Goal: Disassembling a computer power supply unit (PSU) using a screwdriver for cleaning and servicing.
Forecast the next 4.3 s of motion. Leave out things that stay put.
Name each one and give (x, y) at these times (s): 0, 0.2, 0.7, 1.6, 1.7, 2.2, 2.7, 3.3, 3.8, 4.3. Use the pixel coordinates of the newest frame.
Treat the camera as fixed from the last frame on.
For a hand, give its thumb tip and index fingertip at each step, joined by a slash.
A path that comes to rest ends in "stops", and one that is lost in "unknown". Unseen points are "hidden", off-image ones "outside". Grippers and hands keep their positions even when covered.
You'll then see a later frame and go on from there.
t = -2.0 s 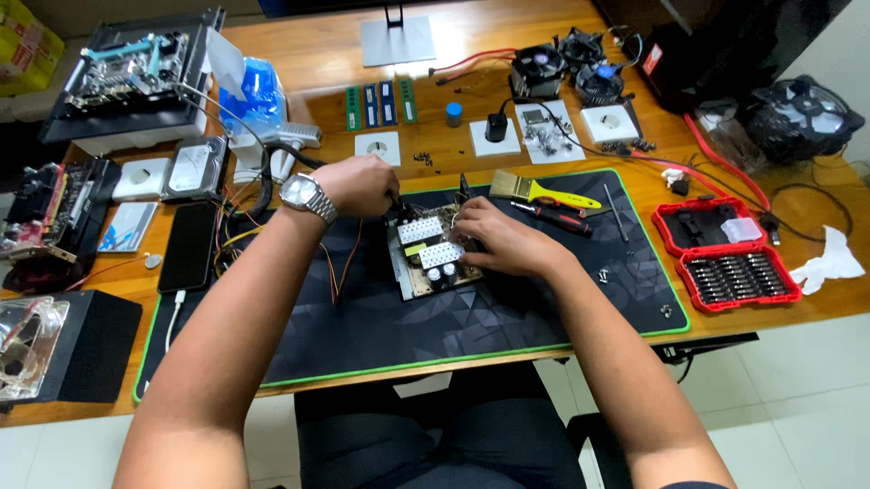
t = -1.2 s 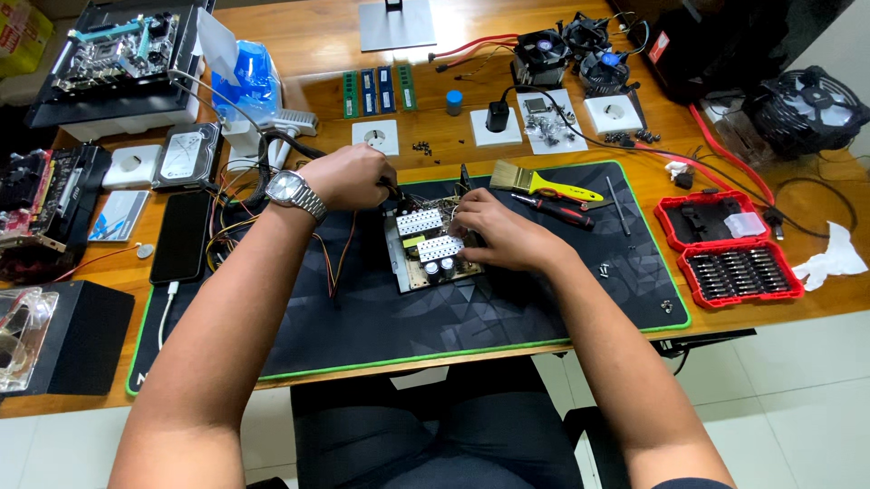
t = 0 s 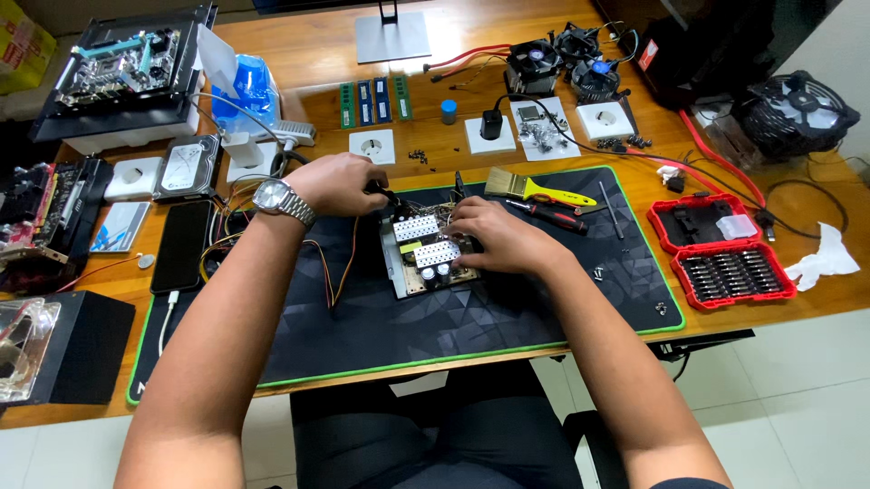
left hand: (381, 202)/(382, 191) (382, 206)/(381, 193) (376, 192)/(370, 197) (389, 363)/(381, 372) (394, 353)/(390, 352) (398, 331)/(392, 320) (382, 333)/(376, 331) (471, 378)/(475, 383) (544, 308)/(549, 292) (578, 269)/(579, 263)
right hand: (457, 266)/(460, 244) (451, 267)/(454, 241) (450, 263)/(456, 243) (467, 288)/(490, 236) (467, 295)/(496, 247) (482, 301)/(498, 265) (498, 315)/(499, 298) (517, 333)/(500, 327) (629, 319)/(621, 315) (643, 319)/(639, 312)

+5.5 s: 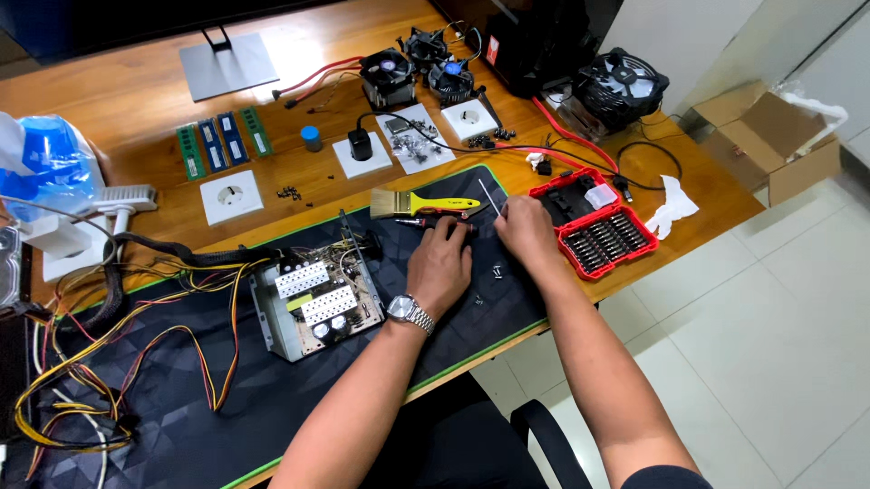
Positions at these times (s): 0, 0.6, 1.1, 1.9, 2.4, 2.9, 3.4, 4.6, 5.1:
short red and black wire: (443, 215) (443, 215) (449, 213) (450, 179) (448, 173) (437, 177) (430, 180) stops
left hand: (467, 251)/(467, 234) (461, 249)/(457, 236) (465, 252)/(454, 237) stops
right hand: (503, 218)/(506, 220) (488, 208)/(486, 200) (493, 219)/(489, 218) (483, 178)/(481, 175) (476, 180)/(478, 177) (462, 180)/(464, 178) (454, 183)/(454, 177) (460, 205)/(454, 192) (462, 201)/(458, 188)

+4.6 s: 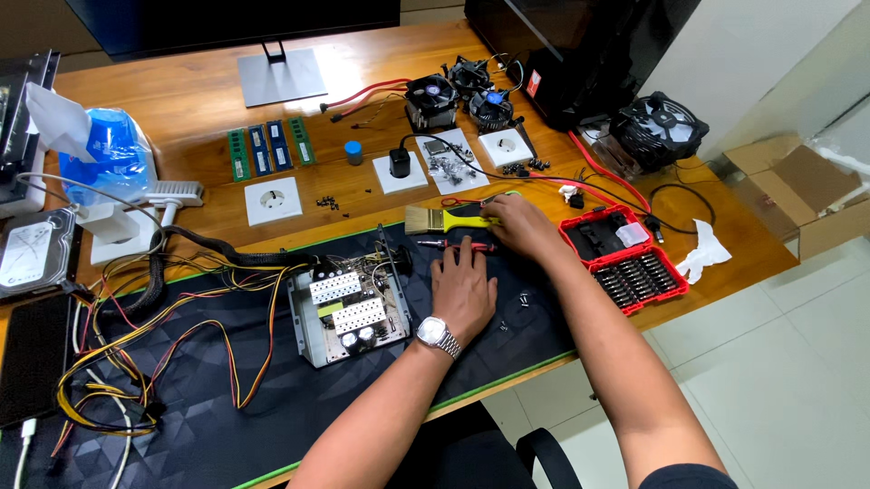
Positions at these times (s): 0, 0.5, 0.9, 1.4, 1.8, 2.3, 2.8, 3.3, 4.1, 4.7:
left hand: (493, 282)/(479, 258) (495, 280)/(479, 258) (494, 282)/(479, 256) (494, 282)/(481, 255) (495, 287)/(495, 282) (505, 298)/(501, 294) (322, 259)/(315, 246) (293, 261)/(292, 252) (367, 332)/(353, 273) (372, 330)/(349, 279)
right hand: (490, 230)/(486, 217) (493, 227)/(491, 214) (482, 226)/(477, 216) (530, 262)/(527, 247) (535, 346)/(532, 341) (536, 351)/(531, 347) (467, 364)/(466, 352) (403, 336)/(408, 314) (409, 338)/(411, 327) (408, 335)/(410, 328)

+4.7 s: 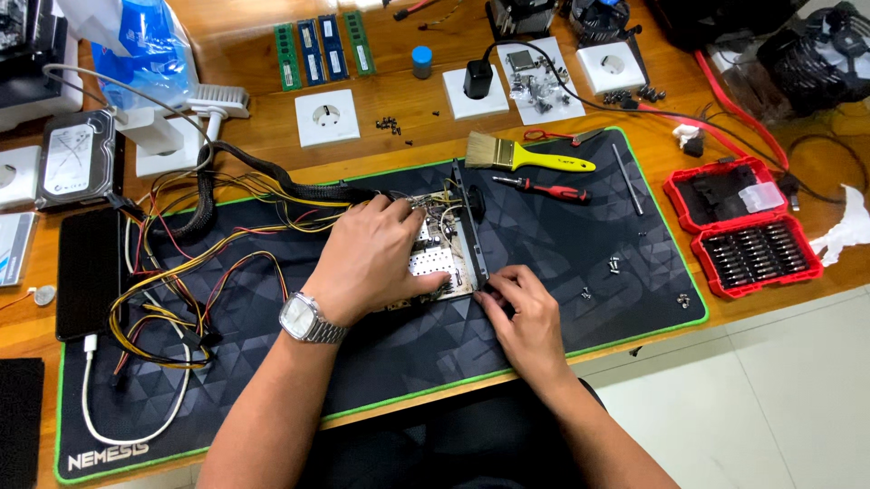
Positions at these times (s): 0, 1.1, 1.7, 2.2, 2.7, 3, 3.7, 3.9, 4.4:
left hand: (443, 285)/(418, 222) (450, 280)/(412, 223) (446, 279)/(409, 221) (440, 278)/(411, 213) (441, 282)/(414, 224) (367, 226)/(355, 172) (306, 220)/(312, 184) (303, 209)/(309, 186) (299, 198)/(312, 182)
right hand: (481, 292)/(483, 285) (478, 288)/(486, 294) (479, 287)/(485, 295) (478, 288)/(485, 295) (477, 288)/(485, 296) (474, 289)/(483, 295) (441, 282)/(434, 245) (431, 286)/(431, 248) (434, 278)/(427, 253)

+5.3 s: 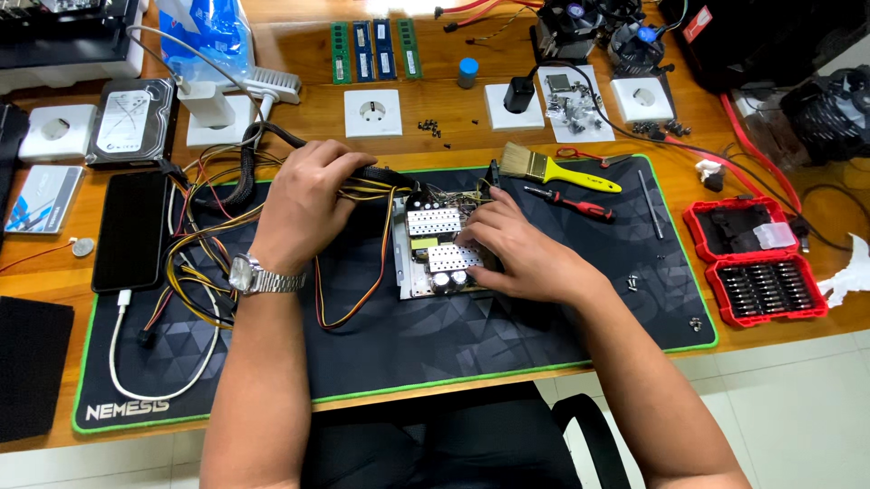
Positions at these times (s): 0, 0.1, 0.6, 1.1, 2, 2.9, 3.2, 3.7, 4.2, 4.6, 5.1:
small silver screw: hidden hidden hidden hidden hidden hidden hidden hidden (712, 312) (721, 264) (609, 126)
left hand: (342, 192)/(367, 165) (344, 198)/(367, 163) (353, 193)/(371, 169) (354, 195)/(372, 168) (360, 203)/(376, 176) (447, 204)/(459, 178) (582, 243)/(599, 219) (687, 307)/(688, 312) (703, 312)/(697, 314) (706, 285)/(702, 281) (603, 112)/(607, 107)
right hand: (467, 271)/(464, 246) (469, 274)/(464, 244) (468, 269)/(462, 243) (469, 267)/(462, 246) (472, 268)/(461, 245) (707, 281)/(710, 262) (734, 310)/(734, 299) (718, 336)/(721, 332) (734, 347)/(737, 338) (729, 344)/(731, 333) (640, 244)/(639, 232)

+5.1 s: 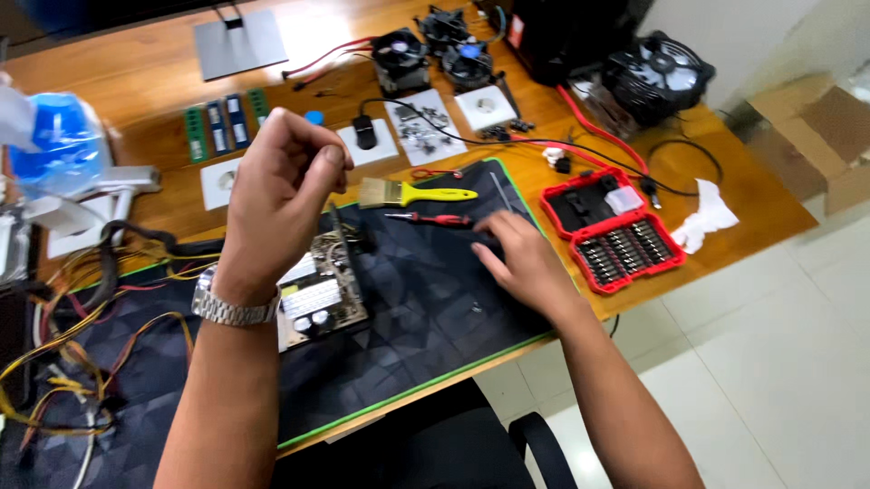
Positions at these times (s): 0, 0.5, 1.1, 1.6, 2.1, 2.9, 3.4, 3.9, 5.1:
red and black screwdriver: (431, 219) (436, 216) (448, 243) (420, 274) (408, 279) (406, 289) (404, 357) (426, 378) (448, 401)
small silver screw: (347, 160) (244, 212) (266, 285) (329, 316) (350, 309) (349, 312) (333, 325) (332, 342) (326, 358)
left hand: (335, 150)/(337, 145) (224, 205)/(233, 201) (260, 285)/(268, 282) (325, 317)/(327, 304) (346, 311)/(345, 304) (341, 317)/(338, 301) (330, 319)/(330, 320) (323, 332)/(327, 334) (315, 346)/(328, 349)
right hand: (480, 244)/(477, 233) (451, 228)/(457, 219) (465, 231)/(463, 218) (436, 260)/(433, 249) (434, 273)/(436, 259) (430, 290)/(433, 273) (431, 387)/(436, 361) (448, 401)/(466, 367) (480, 458)/(494, 402)

